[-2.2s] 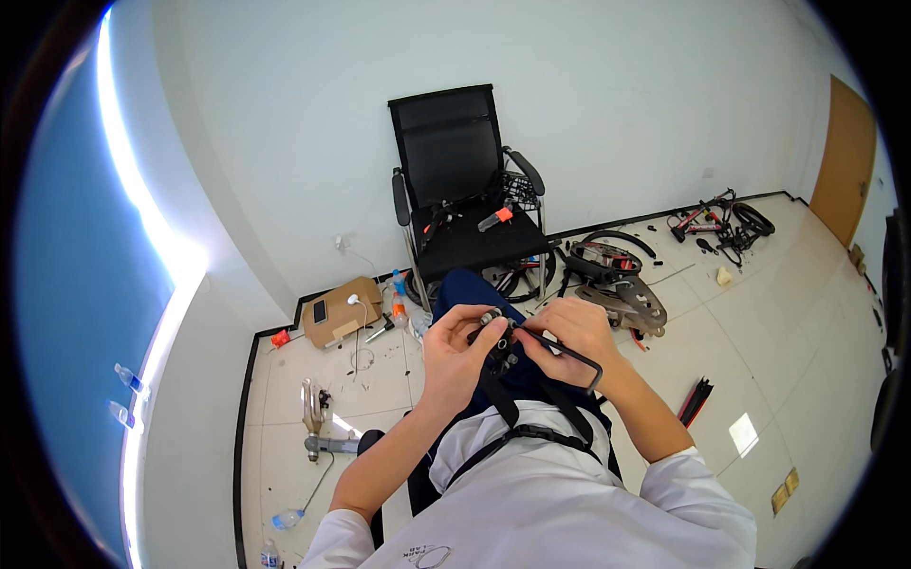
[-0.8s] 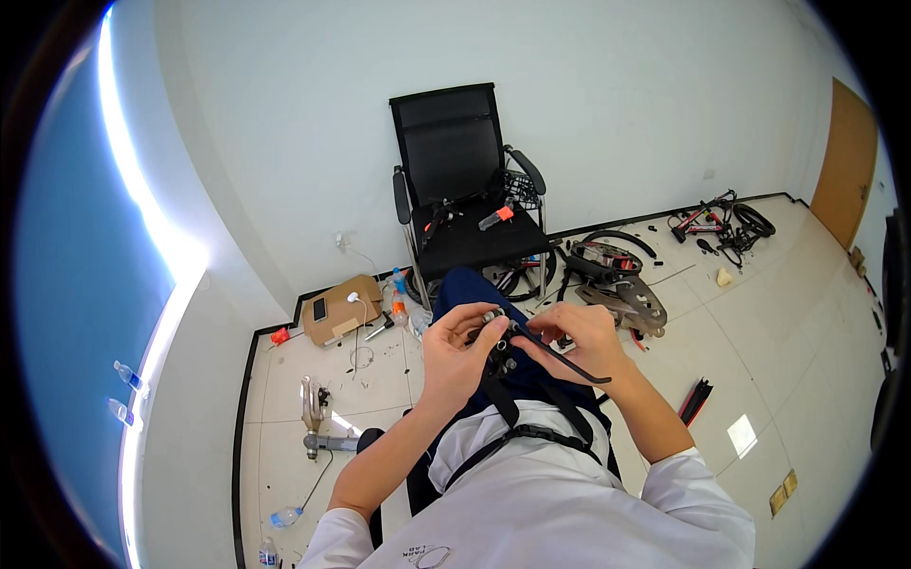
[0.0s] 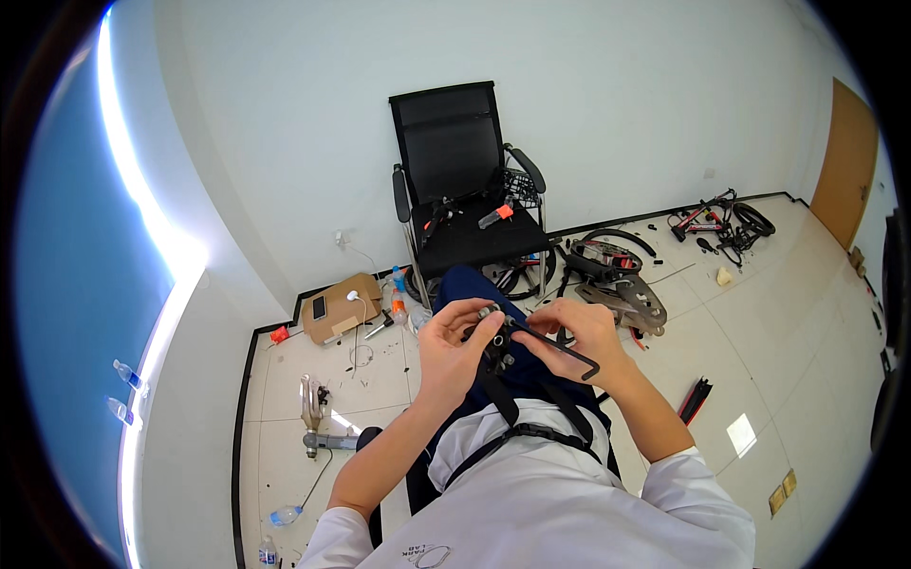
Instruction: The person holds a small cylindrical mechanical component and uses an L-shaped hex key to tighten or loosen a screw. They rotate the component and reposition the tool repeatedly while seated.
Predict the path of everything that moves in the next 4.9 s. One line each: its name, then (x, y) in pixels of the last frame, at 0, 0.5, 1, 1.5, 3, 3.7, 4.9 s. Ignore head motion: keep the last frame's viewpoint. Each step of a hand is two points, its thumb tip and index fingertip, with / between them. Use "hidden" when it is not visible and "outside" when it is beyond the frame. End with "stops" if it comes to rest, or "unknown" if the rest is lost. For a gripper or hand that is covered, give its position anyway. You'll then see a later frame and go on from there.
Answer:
left hand: (498, 318)/(492, 304) (499, 317)/(495, 304) (497, 317)/(494, 304) (497, 317)/(496, 306) (504, 320)/(507, 311) (504, 321)/(508, 313) (503, 320)/(509, 318)
right hand: (526, 333)/(534, 323) (526, 330)/(525, 321) (521, 336)/(532, 321) (524, 338)/(526, 327) (525, 339)/(544, 335) (524, 345)/(529, 332) (538, 348)/(536, 336)

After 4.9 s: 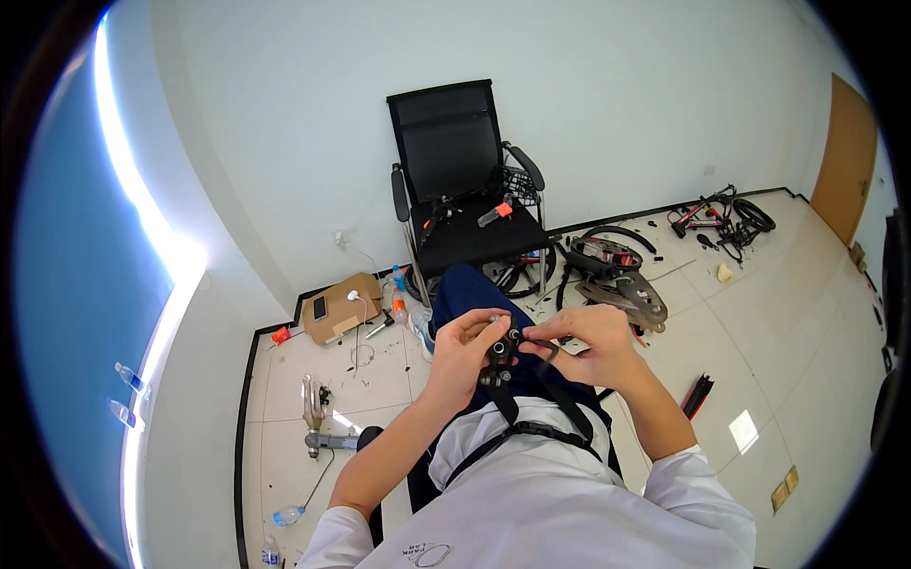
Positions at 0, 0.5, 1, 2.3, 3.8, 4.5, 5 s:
small black and silver mechanical component: (497, 349) (493, 345) (491, 344) (491, 347) (467, 339) (476, 328) (467, 332)
black L-shaped hex key: (547, 349) (538, 354) (540, 339) (551, 348) (525, 347) (551, 349) (551, 358)
left hand: (501, 318)/(507, 316) (498, 316)/(503, 311) (493, 315)/(498, 309) (501, 319)/(505, 314) (473, 312)/(471, 301) (499, 337)/(486, 298) (489, 330)/(466, 300)
right hand: (535, 346)/(534, 334) (535, 355)/(511, 335) (520, 343)/(528, 327) (538, 351)/(576, 363) (520, 374)/(530, 354) (519, 344)/(534, 324) (511, 347)/(510, 331)

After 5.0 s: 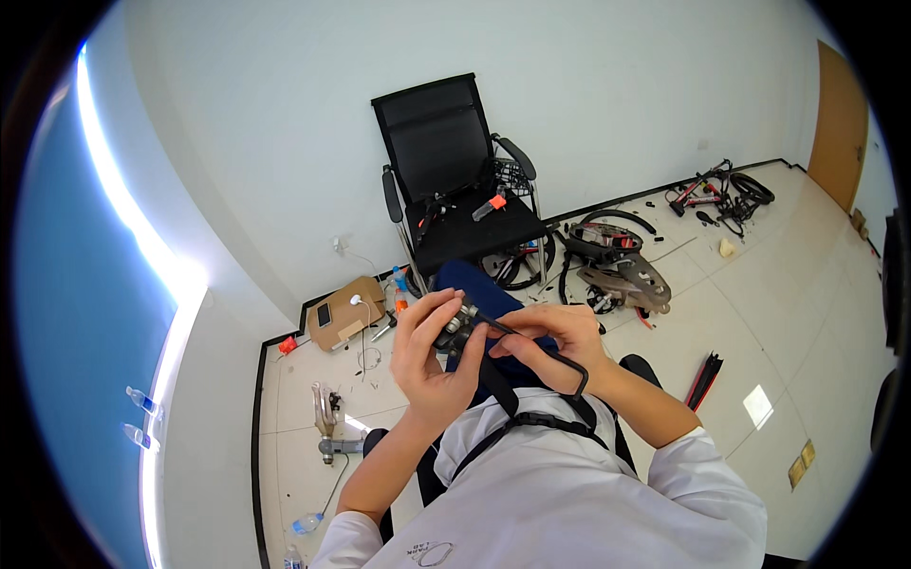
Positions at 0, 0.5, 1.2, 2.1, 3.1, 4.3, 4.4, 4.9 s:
small black and silver mechanical component: (457, 330) (427, 313) (390, 308) (445, 327) (455, 345) (447, 331) (450, 335) (478, 360)
black L-shaped hex key: (545, 350) (511, 323) hidden (511, 311) (526, 327) (520, 330) (519, 334) (533, 398)
left hand: (481, 325)/(453, 298) (452, 300)/(436, 282) (399, 278)/(384, 264) (465, 304)/(445, 292) (481, 323)/(468, 307) (475, 316)/(450, 296) (477, 321)/(452, 301) (503, 357)/(498, 334)
right hand: (503, 342)/(501, 325) (492, 338)/(487, 306) (330, 221)/(351, 204) (536, 303)/(531, 335) (545, 310)/(573, 348) (538, 339)/(543, 350) (536, 344)/(539, 360) (526, 386)/(509, 395)

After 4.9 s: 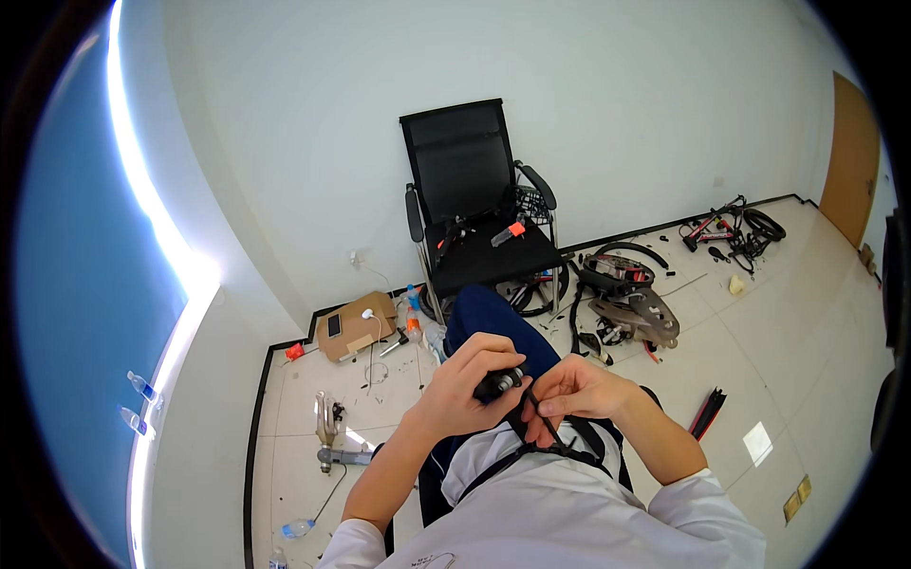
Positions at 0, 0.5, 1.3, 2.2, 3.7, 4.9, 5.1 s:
small black and silver mechanical component: (498, 383) (497, 369) (505, 371) (508, 362) (526, 366) (523, 368) (519, 362)
black L-shaped hex key: (547, 422) (553, 404) (551, 406) (542, 344) (567, 355) (565, 359) (565, 350)
left hand: (522, 381)/(520, 359) (524, 366)/(525, 341) (528, 374)/(524, 345) (527, 362)/(513, 331) (523, 367)/(535, 344) (518, 373)/(531, 350) (524, 366)/(524, 341)
right hand: (541, 411)/(523, 418) (536, 394)/(534, 394) (526, 382)/(525, 387) (546, 353)/(547, 338) (553, 358)/(554, 349) (549, 368)/(559, 360) (550, 359)/(553, 349)

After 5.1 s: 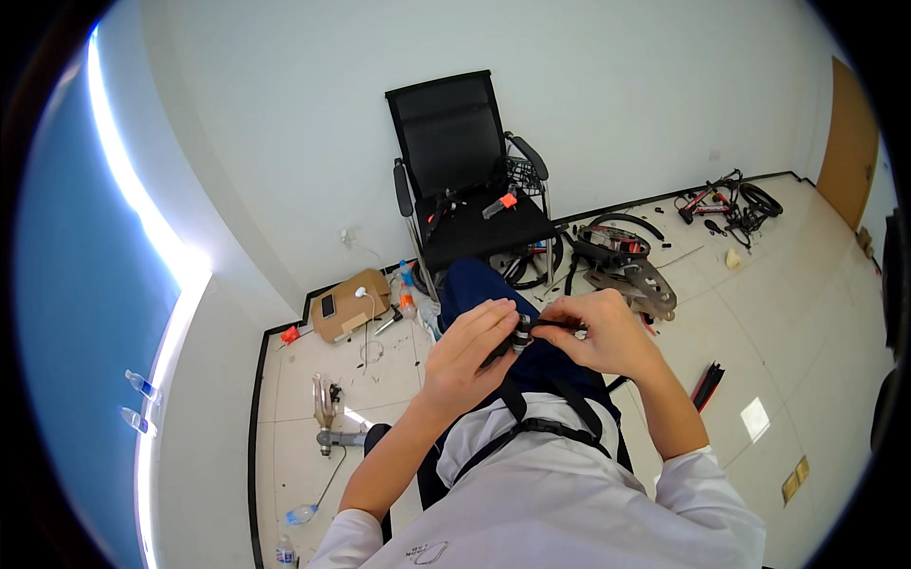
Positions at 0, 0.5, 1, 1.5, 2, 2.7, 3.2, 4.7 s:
right hand: (543, 334)/(545, 322) (553, 336)/(548, 328) (551, 339)/(562, 326) (550, 340)/(551, 330) (545, 336)/(560, 322) (553, 335)/(555, 324) (551, 337)/(563, 326) (540, 332)/(534, 320)

